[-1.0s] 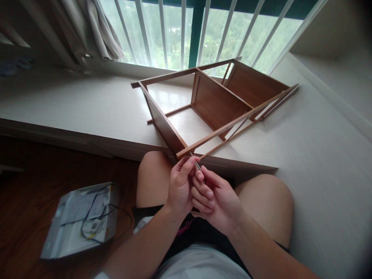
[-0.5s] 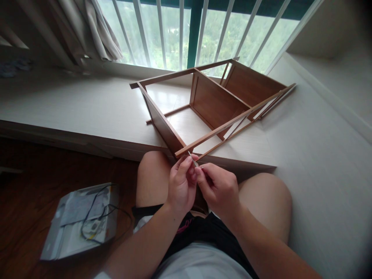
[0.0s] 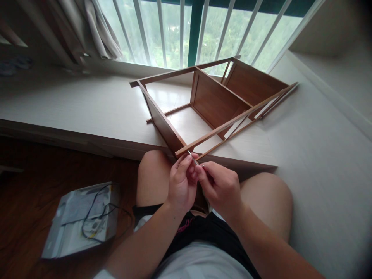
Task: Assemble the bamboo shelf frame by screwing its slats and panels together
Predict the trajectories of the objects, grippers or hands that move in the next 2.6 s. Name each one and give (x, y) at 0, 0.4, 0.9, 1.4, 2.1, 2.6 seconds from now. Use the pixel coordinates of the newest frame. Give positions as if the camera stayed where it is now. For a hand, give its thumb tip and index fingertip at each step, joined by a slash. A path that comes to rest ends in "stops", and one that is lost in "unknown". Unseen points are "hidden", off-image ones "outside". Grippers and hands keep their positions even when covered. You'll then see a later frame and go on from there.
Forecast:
right hand: (198, 171)/(196, 176) (198, 164)/(195, 176) (199, 163)/(194, 176) (197, 171)/(195, 176) (194, 167)/(195, 179) (196, 160)/(196, 178)

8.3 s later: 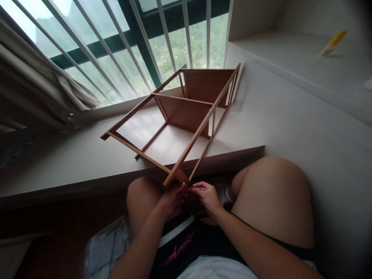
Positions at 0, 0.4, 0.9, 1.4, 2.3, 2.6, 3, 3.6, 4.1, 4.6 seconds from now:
right hand: (192, 188)/(194, 187) (189, 188)/(191, 188) (188, 186)/(191, 189) (190, 185)/(191, 193) (194, 183)/(193, 191) (191, 187)/(192, 190) (194, 183)/(193, 191) (191, 188)/(192, 189) (193, 186)/(192, 192) (197, 183)/(194, 194)

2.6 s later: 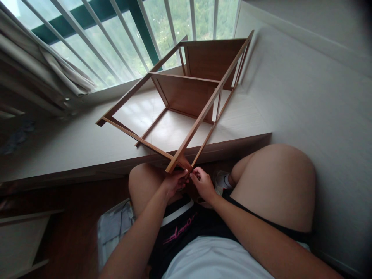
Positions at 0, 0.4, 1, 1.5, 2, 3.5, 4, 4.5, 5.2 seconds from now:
small screwdriver: hidden hidden hidden hidden hidden (201, 190) (201, 178) stops
left hand: (188, 171)/(188, 173) (188, 172)/(188, 174) (188, 172)/(188, 173) (189, 172)/(189, 173) (188, 172)/(188, 174) (196, 192)/(197, 193) (185, 176)/(189, 173) (189, 172)/(190, 174) (189, 172)/(190, 174)
right hand: (192, 174)/(192, 177) (195, 170)/(194, 177) (191, 174)/(192, 175) (193, 172)/(192, 179) (197, 170)/(194, 180) (202, 189)/(205, 197) (201, 180)/(203, 184) stops

